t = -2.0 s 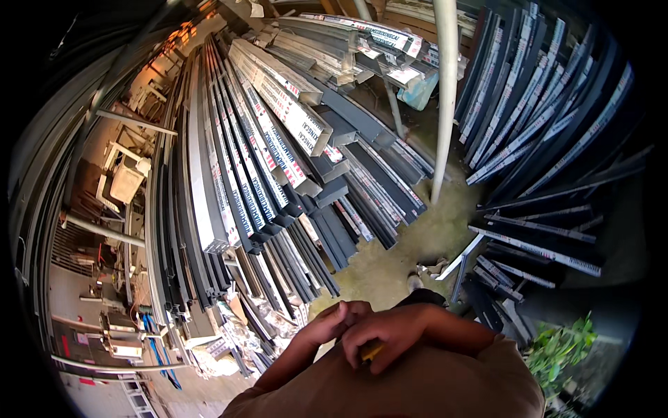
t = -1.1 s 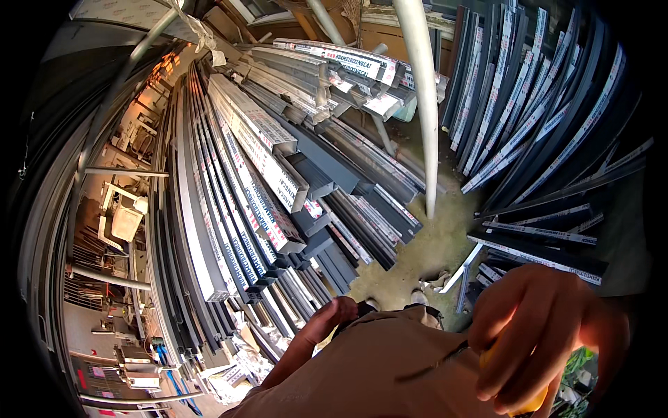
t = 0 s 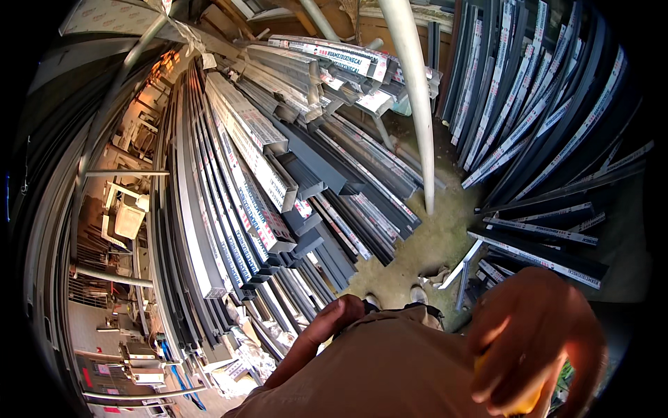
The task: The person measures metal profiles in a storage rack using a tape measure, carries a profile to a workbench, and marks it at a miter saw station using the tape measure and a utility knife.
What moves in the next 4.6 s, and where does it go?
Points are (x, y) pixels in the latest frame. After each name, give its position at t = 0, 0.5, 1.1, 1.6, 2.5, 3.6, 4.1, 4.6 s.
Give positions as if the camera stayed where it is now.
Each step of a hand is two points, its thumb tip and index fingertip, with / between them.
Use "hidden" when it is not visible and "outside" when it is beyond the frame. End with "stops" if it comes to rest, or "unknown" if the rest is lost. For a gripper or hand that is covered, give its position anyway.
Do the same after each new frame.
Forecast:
yellow tape measure: (511, 387) (392, 293) (396, 285) (462, 283) (480, 291) (492, 222) (480, 207) (473, 176)
short dark gray profile with white printed film: hidden hidden hidden hidden hidden (274, 50) (267, 61) (273, 66)
left hand: (340, 302)/(361, 311) (375, 317)/(372, 307) (344, 319)/(334, 318) (148, 208)/(154, 209) (233, 130)/(245, 141) (319, 81)/(310, 66) (274, 106)/(263, 102) (292, 115)/(279, 107)

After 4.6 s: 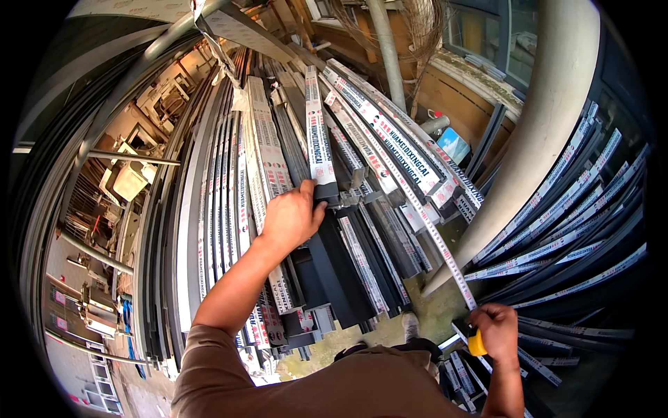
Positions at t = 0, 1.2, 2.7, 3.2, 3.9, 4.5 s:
yellow tape measure: (476, 341) (467, 317) (473, 315) (474, 315) (446, 305) (432, 280)
short dark gray profile with white printed film: (317, 131) (317, 141) (318, 140) (318, 140) (322, 135) (347, 149)
left hand: (321, 205)/(308, 188) (318, 210)/(311, 181) (318, 210)/(312, 183) (318, 211)/(312, 182) (324, 205)/(322, 186) (366, 228)/(365, 206)
right hand: (477, 315)/(474, 319) (476, 284)/(477, 287) (481, 284)/(483, 286) (480, 283)/(483, 287) (441, 273)/(438, 281) (421, 249)/(417, 257)

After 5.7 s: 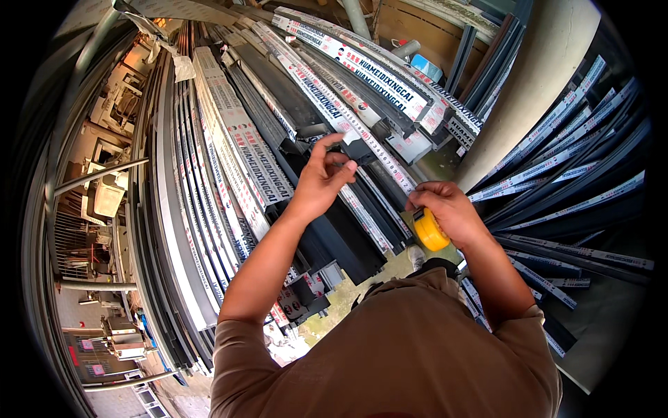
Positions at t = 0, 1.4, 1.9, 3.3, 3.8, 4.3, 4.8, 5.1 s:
yellow tape measure: (430, 229) (461, 250) (482, 239) (474, 242) (474, 237) (478, 232) (477, 239) (473, 253)
short dark gray profile with white printed film: (318, 96) (287, 111) (288, 119) (333, 76) (344, 69) (362, 80) stops
left hand: (352, 165)/(343, 142) (320, 185)/(323, 172) (318, 183)/(320, 175) (367, 112)/(346, 92) (385, 105)/(366, 81) (338, 142)/(335, 118) (326, 120)/(313, 96) (327, 113)/(320, 92)
right hand: (413, 197)/(409, 205) (442, 221)/(437, 230) (469, 207)/(466, 215) (467, 210)/(462, 219) (471, 200)/(466, 209) (478, 195)/(478, 204) (471, 201)/(468, 209) (468, 216)/(464, 222)

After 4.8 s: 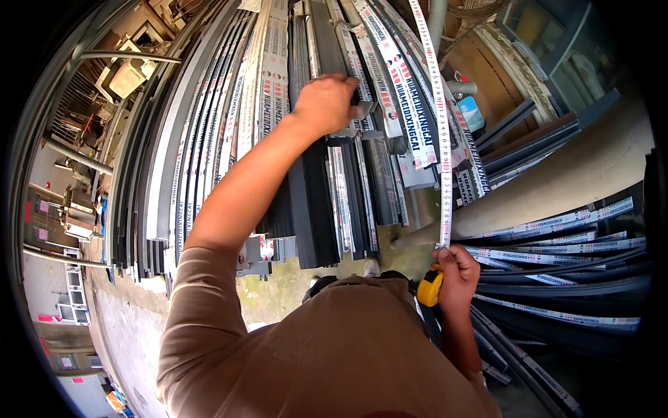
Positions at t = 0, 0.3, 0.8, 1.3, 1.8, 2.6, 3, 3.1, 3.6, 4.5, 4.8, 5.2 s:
yellow tape measure: (429, 287) (419, 297) (411, 301) (406, 306) (400, 311) (403, 300) (415, 327) (412, 335) (401, 338) (404, 324) (408, 317) (414, 317)
short silver rectangular tube with printed film: (329, 50) (330, 46) (336, 45) (322, 31) (305, 8) (300, 57) (301, 62) (302, 61) (302, 66) (312, 65) (331, 57) (336, 64)
left hand: (354, 111)/(354, 83) (359, 104)/(363, 82) (324, 64)/(334, 39) (298, 38)/(307, 20) (270, 9)/outside (260, 108)/(270, 84) (265, 113)/(276, 89) (266, 109)/(277, 86) (272, 104)/(281, 83) (286, 113)/(296, 90) (319, 106)/(329, 88) (300, 97)/(290, 68)
right hand: (442, 252)/(435, 257) (433, 263)/(426, 266) (423, 268)/(416, 272) (417, 271)/(409, 278) (409, 279)/(402, 284) (407, 269)/(400, 275) (417, 297)/(409, 304) (414, 305)/(406, 311) (410, 311)/(404, 314) (417, 296)/(412, 298) (421, 290)/(417, 292) (427, 290)/(424, 291)

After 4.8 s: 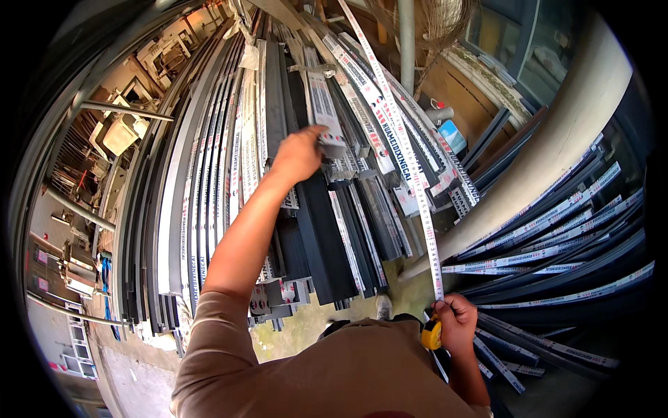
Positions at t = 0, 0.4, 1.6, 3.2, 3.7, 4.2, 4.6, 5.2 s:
yellow tape measure: (431, 332) (436, 331) (440, 330) (424, 303) (416, 295) (394, 322) (365, 355) (335, 377)
left hand: (320, 154)/(326, 136) (303, 147)/(290, 120) (326, 191)/(323, 163) unknown
right hand: (438, 306)/(435, 308) (444, 304)/(441, 306) (449, 304)/(447, 306) (423, 273)/(419, 278) (419, 263)/(414, 271) (398, 290)/(393, 298) (369, 325)/(363, 334) (330, 348)/(328, 354)

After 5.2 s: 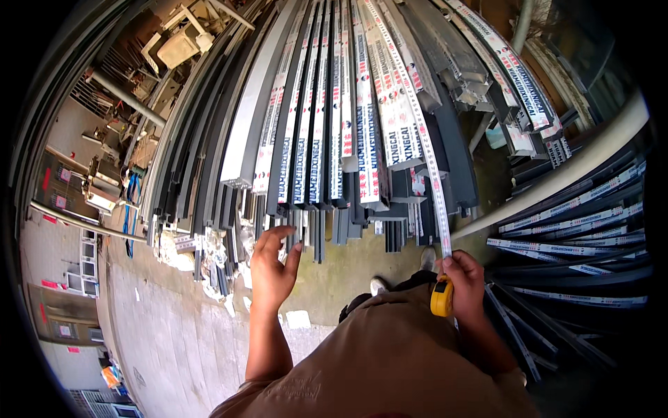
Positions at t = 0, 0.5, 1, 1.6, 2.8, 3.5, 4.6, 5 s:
yellow tape measure: (441, 297) (438, 300) (432, 306) (431, 305) (410, 300) (402, 296) (403, 287) (370, 301)
long narrow gray profile with printed film: (272, 110) (272, 110) (283, 111) (287, 106) (282, 166) (276, 170) (277, 170) (282, 166)
left hand: (297, 246)/(292, 232) (276, 238)/(265, 225) (266, 185)/(277, 186) (275, 174)/(276, 179) (275, 249)/(259, 245) (273, 266)/(259, 267) (264, 263)/(262, 264) (265, 262)/(263, 267)
right hand: (447, 259)/(440, 268) (440, 261)/(431, 272) (429, 271)/(425, 282) (428, 272)/(422, 283) (401, 266)/(403, 275) (380, 263)/(384, 275) (380, 256)/(383, 268) (344, 271)/(355, 280)

